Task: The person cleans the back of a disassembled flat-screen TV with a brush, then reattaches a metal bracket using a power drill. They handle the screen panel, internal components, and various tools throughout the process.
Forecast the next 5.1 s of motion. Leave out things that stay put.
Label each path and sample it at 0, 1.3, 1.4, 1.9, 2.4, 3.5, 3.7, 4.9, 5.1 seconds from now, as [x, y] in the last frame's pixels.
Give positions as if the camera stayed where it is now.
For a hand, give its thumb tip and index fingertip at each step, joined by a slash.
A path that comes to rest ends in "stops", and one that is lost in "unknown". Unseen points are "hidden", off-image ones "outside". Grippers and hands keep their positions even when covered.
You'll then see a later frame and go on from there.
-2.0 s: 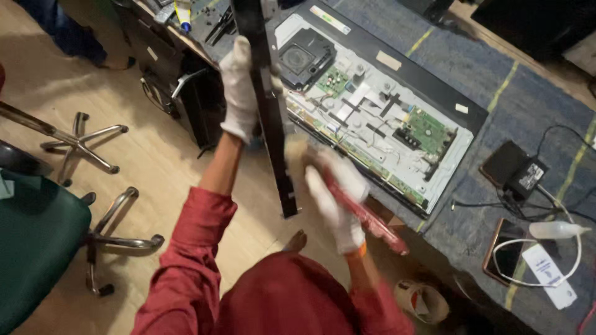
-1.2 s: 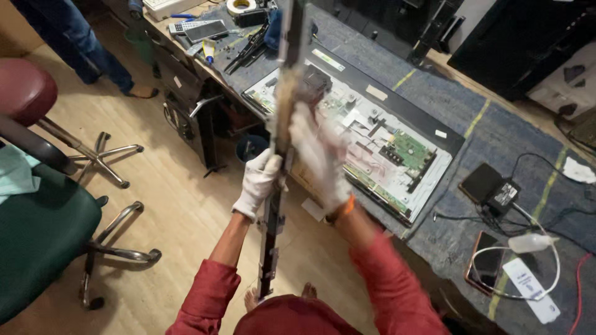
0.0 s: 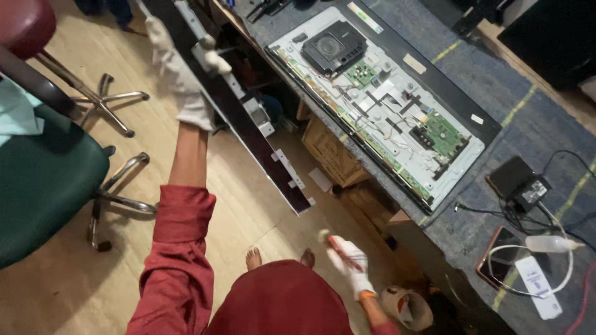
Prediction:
long metal bracket: [219, 84] [316, 83] [313, 84] [305, 99] [275, 87] [349, 96] [352, 99] [346, 95] [346, 95]
red-handled paint brush: [339, 249] [489, 236] stops
opened flat-screen TV: [382, 100] [382, 100] [382, 100] [382, 100] [382, 100] [382, 100] [382, 100] [367, 108] [364, 106]
left hand: [169, 39]/[200, 41] [309, 98]/[310, 81] [306, 98]/[308, 80] [294, 109]/[310, 96] [284, 124]/[304, 120] [360, 129]/[378, 119] [365, 130]/[372, 120] [259, 65]/[253, 62] [255, 69]/[250, 64]
right hand: [330, 246]/[333, 235] [359, 144]/[358, 136] [359, 144]/[360, 139] [380, 135]/[379, 134] [377, 143]/[376, 142] [378, 150]/[401, 128] [383, 151]/[403, 129] [432, 229]/[441, 243] [434, 232]/[441, 248]

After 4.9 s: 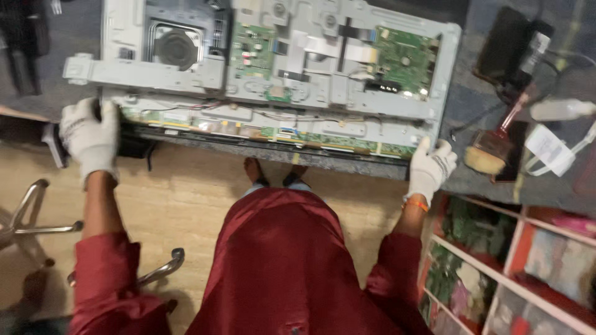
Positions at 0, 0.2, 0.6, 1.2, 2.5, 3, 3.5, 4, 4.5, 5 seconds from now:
long metal bracket: [251, 90] [251, 90] [251, 90] [251, 90] [254, 117] [255, 156] [272, 204] [257, 225] [252, 217] [261, 175]
opened flat-screen TV: [284, 54] [278, 54] [279, 56] [282, 59] [287, 110] stops
left hand: [109, 108]/[97, 107] [110, 114]/[97, 112] [105, 96]/[88, 101] [93, 80]/[90, 89] [245, 182]/[244, 175] [256, 207]/[251, 200] [300, 157]/[298, 132] [282, 142]/[288, 129] [283, 130]/[286, 125] [314, 110]/[316, 107]
right hand: [428, 140]/[440, 144] [430, 141]/[442, 147] [433, 130]/[445, 146] [447, 135]/[451, 153] [315, 140]/[313, 113] [319, 171]/[321, 151] [318, 212]/[322, 199] [307, 236]/[312, 222] [306, 227]/[310, 213] [316, 190]/[316, 175]

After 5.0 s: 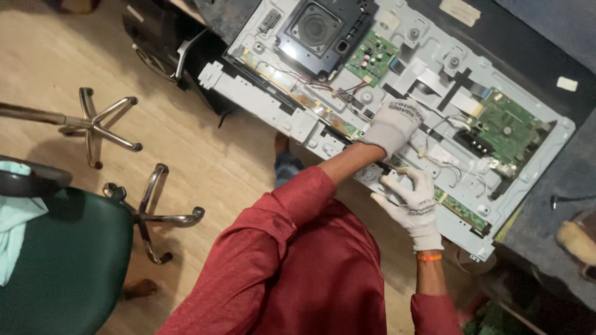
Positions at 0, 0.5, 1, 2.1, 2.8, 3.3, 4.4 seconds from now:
long metal bracket: [335, 152] [354, 147] [346, 141] [352, 141] [353, 138] [355, 132] [357, 132]
left hand: [404, 123]/[407, 122] [387, 121]/[389, 112] [300, 90]/[288, 66] [334, 70]/[324, 53] [339, 85]/[330, 66] [343, 87]/[334, 70] [343, 95]/[334, 74]
right hand: [375, 197]/[384, 180] [388, 179]/[398, 162] [385, 180]/[395, 165] [389, 180]/[400, 163] [390, 177]/[401, 160] [393, 175]/[404, 158] [395, 174]/[405, 158]

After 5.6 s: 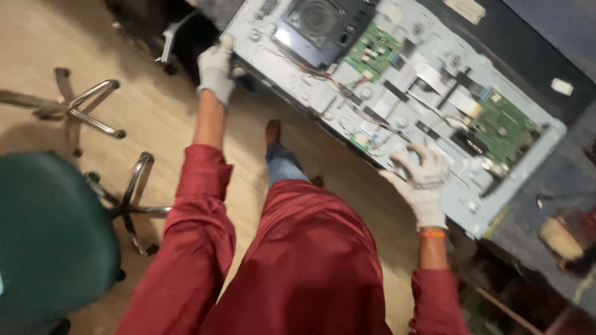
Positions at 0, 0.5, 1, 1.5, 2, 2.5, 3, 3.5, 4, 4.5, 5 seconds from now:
long metal bracket: [346, 128] [330, 122] [321, 119] [321, 118] [326, 122] [321, 121] [316, 119] [323, 122] stops
left hand: [230, 27]/[235, 40] [282, 109]/[288, 114] [320, 136]/[320, 142] [325, 138]/[323, 144] [328, 139]/[331, 145] [332, 147]/[330, 150] [389, 181]/[386, 185] [366, 158]/[362, 159] [368, 160]/[367, 161] [385, 174]/[386, 173] [385, 173]/[385, 177]
right hand: [381, 175]/[394, 159] [378, 201]/[388, 195] [447, 230]/[439, 233] [430, 186]/[444, 182] [452, 189]/[458, 185] [511, 208]/[523, 203] [454, 232]/[444, 229] [442, 219]/[431, 220] [441, 219]/[428, 211] stops

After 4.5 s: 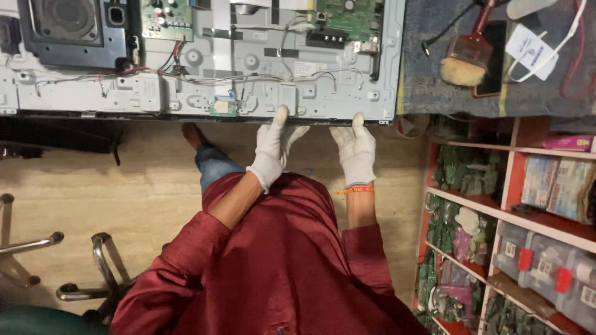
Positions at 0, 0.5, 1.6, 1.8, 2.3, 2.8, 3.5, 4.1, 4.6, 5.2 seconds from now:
long metal bracket: [200, 100] [200, 98] [189, 103] [189, 101] [194, 101] [199, 99] [206, 97] [212, 93] [217, 89] [236, 90]
left hand: [282, 111]/[289, 107] [282, 110]/[290, 112] [328, 126]/[348, 110] [334, 128]/[351, 110] [319, 115]/[319, 113] [303, 117]/[308, 118] [261, 108]/[259, 116] [178, 112]/[187, 110] [143, 91]/[157, 93] [92, 106]/[113, 105]
right hand: [361, 116]/[351, 114] [361, 114]/[351, 116] [361, 126]/[363, 124] [366, 124]/[363, 120] [357, 118]/[357, 120] [357, 117]/[352, 115] [303, 112]/[299, 112] [298, 115]/[277, 120] [201, 98]/[197, 100] [223, 103]/[214, 106]

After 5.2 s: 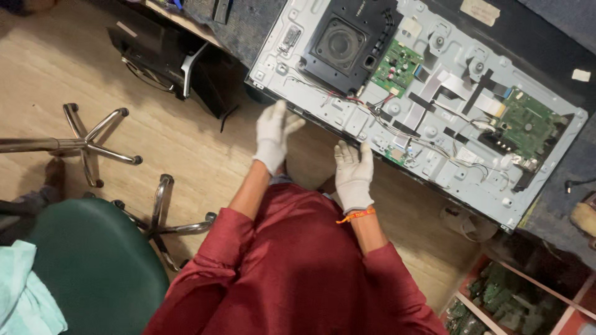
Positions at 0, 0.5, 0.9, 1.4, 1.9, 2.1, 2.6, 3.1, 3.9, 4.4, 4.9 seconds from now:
left hand: [284, 102]/[289, 105] [288, 87]/[289, 92] [290, 86]/[291, 90] [292, 87]/[293, 86] [290, 102]/[293, 98] [289, 104]/[293, 101] [287, 104]/[293, 101] [294, 113]/[298, 102] [286, 99]/[298, 102] [287, 97]/[294, 105] [283, 97]/[291, 103]
right hand: [364, 142]/[352, 140] [311, 104]/[307, 104] [314, 105]/[314, 103] [316, 106]/[314, 105] [319, 121]/[316, 118] [320, 123]/[314, 121] [303, 126]/[310, 107] [306, 120]/[309, 96] [304, 121]/[301, 104] [305, 127]/[297, 110] [322, 123]/[317, 123]

